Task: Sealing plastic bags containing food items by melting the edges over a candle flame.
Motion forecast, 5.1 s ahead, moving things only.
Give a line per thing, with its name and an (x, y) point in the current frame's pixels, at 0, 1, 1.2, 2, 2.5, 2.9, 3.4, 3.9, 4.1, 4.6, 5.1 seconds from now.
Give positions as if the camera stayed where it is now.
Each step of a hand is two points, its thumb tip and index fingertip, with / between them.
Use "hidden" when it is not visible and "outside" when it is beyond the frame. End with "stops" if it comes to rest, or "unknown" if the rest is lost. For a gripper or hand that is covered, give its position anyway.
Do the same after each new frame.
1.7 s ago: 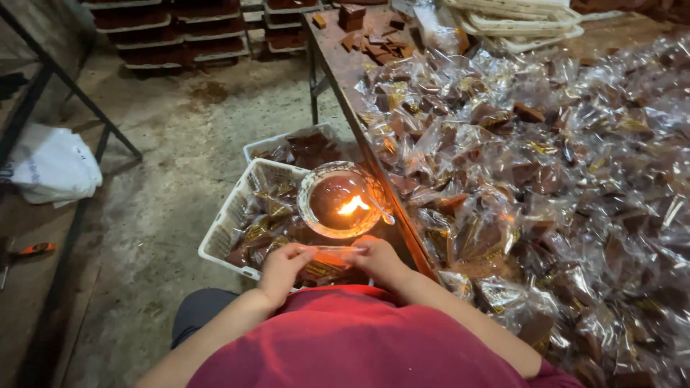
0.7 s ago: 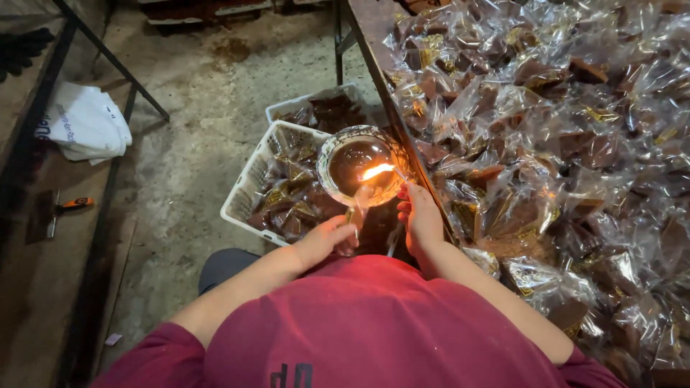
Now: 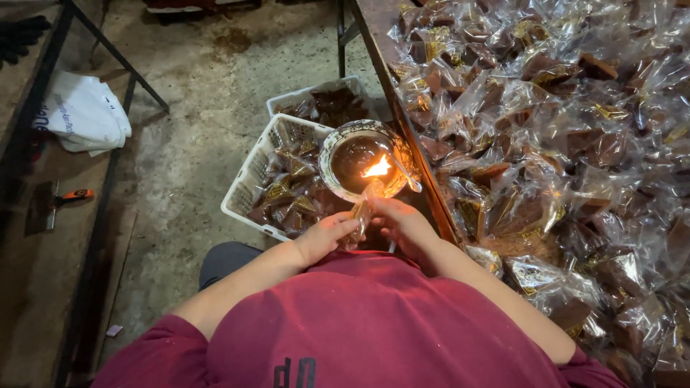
clear bag of brown sweets: (491, 170) (491, 170) (491, 170) (489, 177) (518, 170) (370, 220) (355, 228) (344, 232) (354, 237) (370, 214) (366, 212)
left hand: (361, 223)/(364, 224) (283, 195)/(271, 190) (313, 219)/(312, 216) (335, 214)/(344, 209) (334, 224)/(350, 218) (342, 208)/(364, 222) (345, 228)/(341, 221) (336, 220)/(332, 219) (347, 230)/(347, 223) (378, 228)/(378, 231) (369, 210)/(373, 223)
right hand: (371, 201)/(370, 203) (359, 229)/(361, 232) (359, 232)/(360, 232) (473, 182)/(491, 173) (515, 157)/(541, 158) (376, 224)/(386, 206) (366, 216)/(375, 199) (365, 225)/(370, 223) (365, 221)/(367, 228) (388, 191)/(381, 200) (416, 181)/(409, 186)

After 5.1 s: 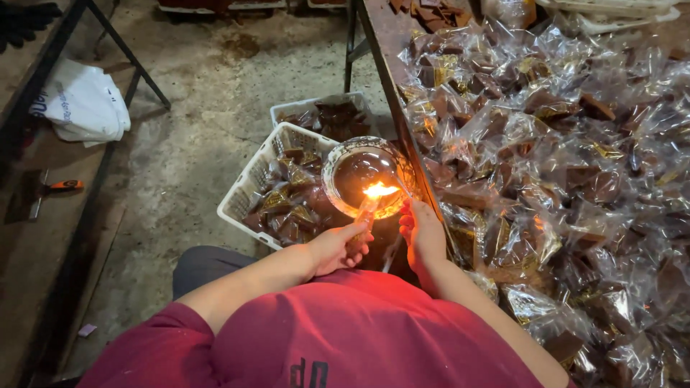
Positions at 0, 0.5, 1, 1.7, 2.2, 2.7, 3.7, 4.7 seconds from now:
clear bag of brown sweets: (362, 226) (370, 233) (334, 251) hidden hidden hidden hidden hidden
clear bag of brown sweets: (466, 197) (466, 197) (466, 197) (349, 248) (344, 250) (354, 242) (372, 232) hidden
left hand: (366, 224)/(368, 238) (367, 244)/(366, 241) (336, 233)/(333, 228) (354, 257)/(350, 232) (342, 235)/(339, 236) (367, 261)/(355, 242) (366, 247)/(366, 247) (328, 236)/(330, 229)
right hand: (415, 199)/(407, 204) (372, 216)/(370, 222) (393, 213)/(397, 212) (366, 231)/(371, 228) (361, 239)/(366, 232) (393, 207)/(394, 213) (370, 218)/(369, 222) (469, 209)/(474, 199)

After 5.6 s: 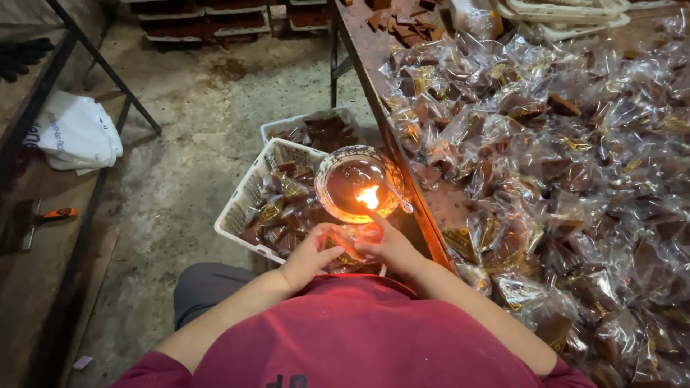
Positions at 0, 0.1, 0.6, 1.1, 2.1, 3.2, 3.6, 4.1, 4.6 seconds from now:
clear bag of brown sweets: (349, 248) (350, 250) (350, 253) (352, 226) (321, 243) hidden hidden hidden hidden
clear bag of brown sweets: hidden hidden hidden hidden hidden (519, 204) (353, 223) (344, 248) (343, 242)
left hand: (344, 250)/(341, 232) (344, 246)/(342, 241) (352, 247)/(348, 231) (359, 221)/(362, 231) (321, 228)/(311, 224) (328, 245)/(334, 240) (345, 224)/(344, 220) (341, 237)/(343, 230) (330, 232)/(332, 224)
right hand: (355, 245)/(365, 211) (359, 234)/(359, 216) (356, 234)/(360, 244) (393, 203)/(393, 210) (362, 228)/(368, 238) (544, 189)/(546, 189) (367, 220)/(367, 211) (342, 253)/(348, 233) (353, 242)/(361, 236)

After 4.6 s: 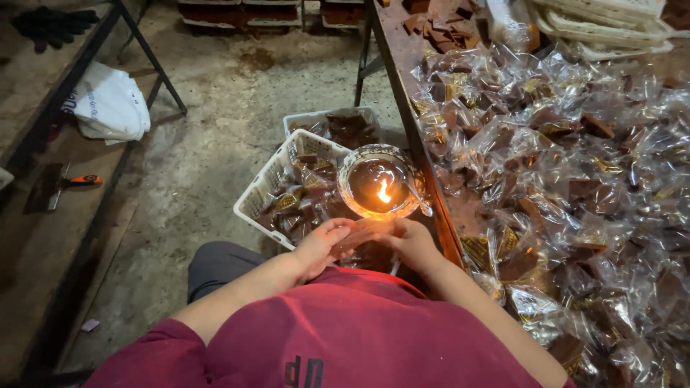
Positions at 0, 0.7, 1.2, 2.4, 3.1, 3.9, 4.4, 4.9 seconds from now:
clear bag of brown sweets: (361, 239) (362, 240) (371, 247) (372, 229) (358, 247) hidden hidden hidden
clear bag of brown sweets: hidden hidden hidden hidden hidden hidden (487, 212) (494, 196)
left hand: (349, 228)/(351, 220) (357, 232)/(353, 222) (360, 235)/(357, 238) (379, 224)/(384, 236) (361, 242)/(355, 220) (347, 236)/(348, 230) stops
right hand: (372, 240)/(380, 235) (374, 235)/(375, 228) (384, 230)/(387, 213) (412, 206)/(406, 213) (373, 241)/(376, 247) (483, 210)/(497, 203) (470, 210)/(485, 208) (485, 204)/(493, 196)

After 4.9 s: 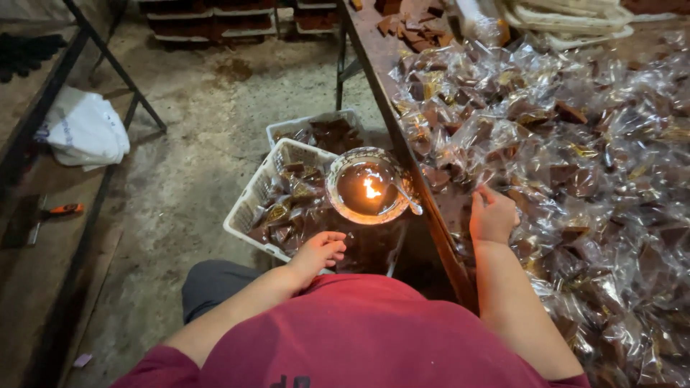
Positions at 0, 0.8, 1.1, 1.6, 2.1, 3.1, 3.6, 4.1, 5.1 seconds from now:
clear bag of brown sweets: (482, 186) (355, 243) (355, 241) (356, 248) (356, 250) (363, 232) (358, 242) (279, 215) hidden
left hand: (341, 243)/(343, 237) (356, 239)/(353, 226) (352, 241)/(339, 219) (351, 232)/(347, 235) (351, 233)/(347, 238) (373, 220)/(377, 240) (361, 239)/(357, 226) (287, 217)/(279, 217) (251, 246)/(262, 247)
right hand: (474, 194)/(481, 186) (373, 233)/(372, 233) (371, 234)/(374, 231) (365, 235)/(359, 226) (372, 240)/(374, 239) (405, 203)/(404, 206) (372, 227)/(374, 237) (368, 237)/(372, 246) (641, 342)/outside

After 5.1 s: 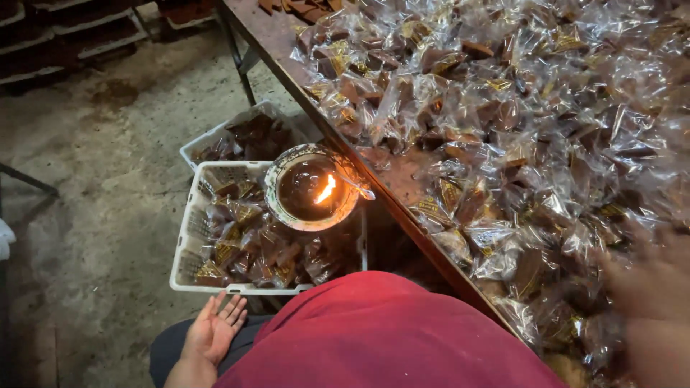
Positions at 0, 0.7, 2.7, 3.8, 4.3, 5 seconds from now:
clear bag of brown sweets: hidden hidden hidden (484, 149) (338, 225) (314, 259)
left hand: (212, 296)/(225, 291) (217, 294)/(230, 289) (204, 301)/(216, 294) (198, 307)/(209, 299) (295, 248)/(309, 238) (300, 247)/(296, 248)
right hand: (596, 250)/(631, 224) (599, 230)/(612, 230) (614, 190)/(605, 193) (471, 157)/(474, 142) (326, 250)/(323, 221) (337, 246)/(340, 242)

